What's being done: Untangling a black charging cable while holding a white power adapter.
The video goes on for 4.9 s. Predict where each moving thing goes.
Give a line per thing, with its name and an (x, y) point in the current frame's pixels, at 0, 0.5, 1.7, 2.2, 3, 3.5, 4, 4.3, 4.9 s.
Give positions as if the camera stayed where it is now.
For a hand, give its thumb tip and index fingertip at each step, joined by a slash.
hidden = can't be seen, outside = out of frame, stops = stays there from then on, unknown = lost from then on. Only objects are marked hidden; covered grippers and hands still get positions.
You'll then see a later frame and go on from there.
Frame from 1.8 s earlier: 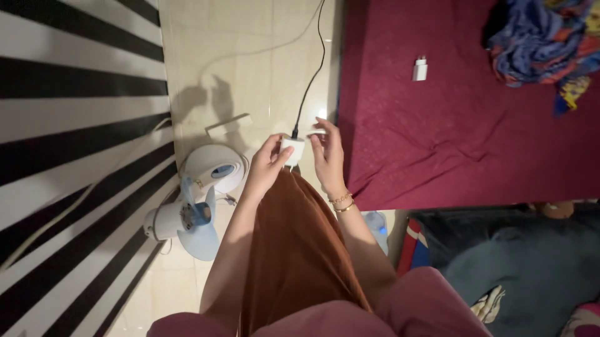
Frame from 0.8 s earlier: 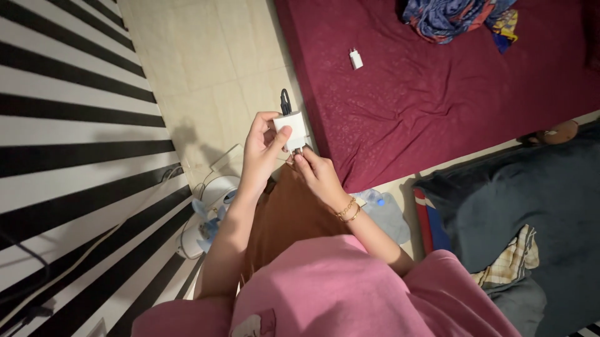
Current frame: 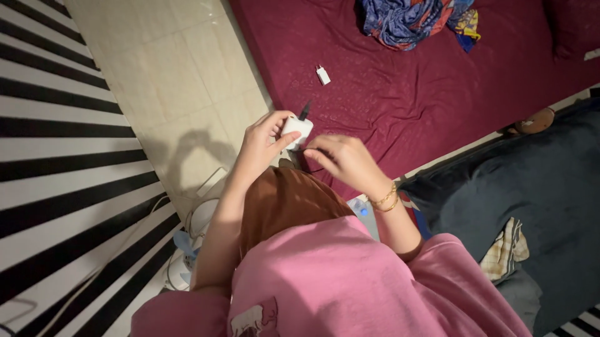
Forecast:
white power adapter with black cable: (297, 130) (291, 110) (284, 41) (290, 82) (298, 96) (288, 50) (291, 76) (292, 98) (302, 88)
left hand: (297, 134)/(292, 116) (288, 105)/(295, 92) (283, 40)/(282, 31) (289, 89)/(294, 75) (290, 84)/(303, 76) (282, 50)/(286, 37) (285, 77)/(295, 65) (285, 97)/(301, 87) (292, 76)/(306, 63)
right hand: (307, 155)/(314, 151) (313, 94)/(318, 91) (267, 90)/(266, 86) (295, 98)/(306, 94) (323, 82)/(318, 82) (276, 94)/(273, 93) (307, 92)/(315, 91) (325, 86)/(330, 84) (308, 94)/(302, 85)

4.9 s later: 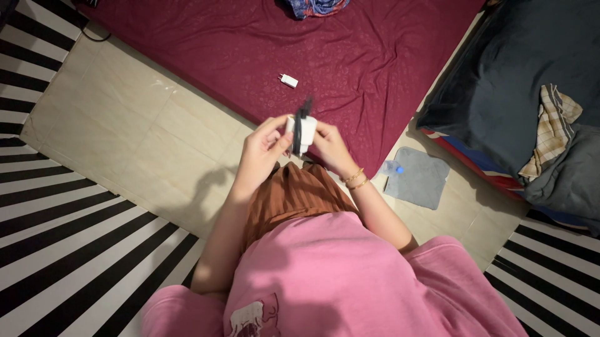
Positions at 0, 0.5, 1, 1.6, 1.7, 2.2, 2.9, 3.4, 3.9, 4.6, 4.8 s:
white power adapter with black cable: (302, 132) (277, 110) (300, 152) (299, 129) (293, 123) (298, 119) (275, 118) (273, 119) (277, 121) (287, 124) (287, 121)
left hand: (292, 135)/(295, 116) (274, 114)/(269, 98) (297, 154)/(301, 136) (286, 133)/(292, 116) (282, 126)/(286, 111) (282, 125)/(284, 108) (265, 114)/(263, 98) (255, 112)/(268, 102) (260, 114)/(269, 102) (272, 116)/(276, 113) (272, 120)/(283, 105)
right hand: (307, 130)/(297, 125) (292, 157)/(292, 153) (319, 147)/(321, 137) (309, 126)/(301, 119) (306, 132)/(296, 125) (301, 134)/(297, 128) (302, 140)/(297, 117) (308, 153)/(296, 145) (301, 158)/(296, 151) (300, 148)/(306, 147) (303, 147)/(309, 145)

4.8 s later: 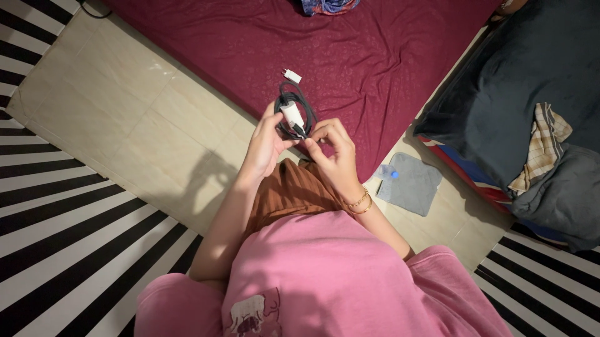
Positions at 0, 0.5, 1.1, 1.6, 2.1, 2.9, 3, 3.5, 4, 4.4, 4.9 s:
white power adapter with black cable: (293, 115) (299, 115) (307, 114) (298, 110) (305, 117) (316, 114) stops
left hand: (278, 113)/(290, 99) (279, 111)/(291, 102) (292, 116)/(297, 102) (281, 110)/(287, 97) (290, 116)/(295, 104) (298, 119)/(307, 101) (299, 120)/(301, 103) (304, 126)/(305, 116) (301, 124)/(302, 117) (302, 122)/(300, 117) (289, 119)/(290, 117)
right hand: (308, 142)/(314, 141) (306, 142)/(313, 145) (311, 137)/(315, 141) (314, 139)/(317, 137) (312, 140)/(315, 137) (316, 133)/(315, 130) (317, 133)/(317, 130) (319, 133)/(319, 133) (304, 139)/(325, 101) (306, 132)/(320, 103) (314, 127)/(321, 106)

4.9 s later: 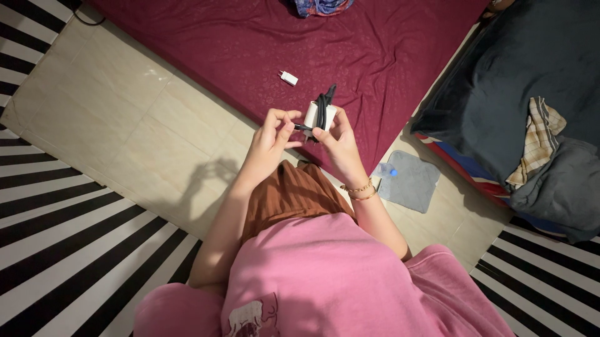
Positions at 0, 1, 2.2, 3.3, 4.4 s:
white power adapter with black cable: (321, 116) (263, 91) (248, 20) (267, 55) (261, 57)
left hand: (290, 123)/(291, 121) (260, 95)/(264, 86) (246, 22)/(249, 15) (264, 58)/(264, 50) (283, 79)/(286, 75)
right hand: (315, 130)/(321, 109) (266, 105)/(272, 81) (251, 22)/(257, 22) (267, 61)/(274, 58) (287, 77)/(287, 77)

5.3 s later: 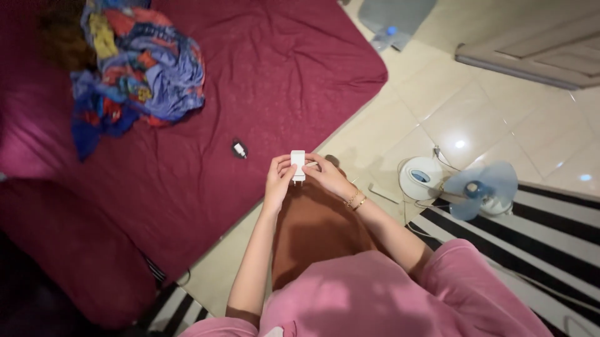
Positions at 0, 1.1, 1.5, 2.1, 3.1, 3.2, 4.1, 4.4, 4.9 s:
slim white plug adapter: (297, 166) (595, 122) outside outside outside outside outside outside outside
left hand: (294, 166)/(291, 157) (571, 120)/(563, 107) outside outside outside outside outside outside outside
right hand: (304, 168)/(301, 158) (592, 127)/(577, 119) outside outside outside outside outside outside outside

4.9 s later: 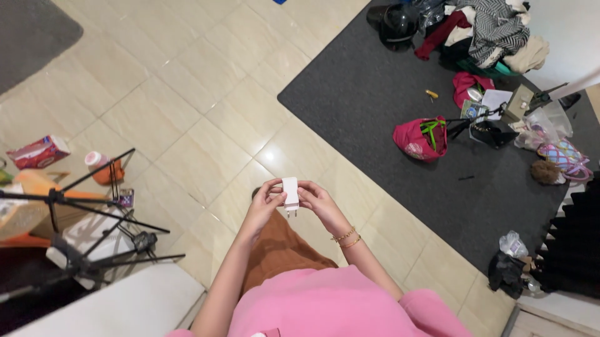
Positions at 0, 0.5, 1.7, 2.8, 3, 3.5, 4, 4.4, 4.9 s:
slim white plug adapter: (291, 194) (256, 88) outside outside outside outside outside outside outside
left hand: (285, 193)/(282, 180) (250, 87)/(249, 79) outside outside outside outside outside outside outside
right hand: (301, 189)/(294, 185) (264, 80)/(258, 81) outside outside outside outside outside outside outside

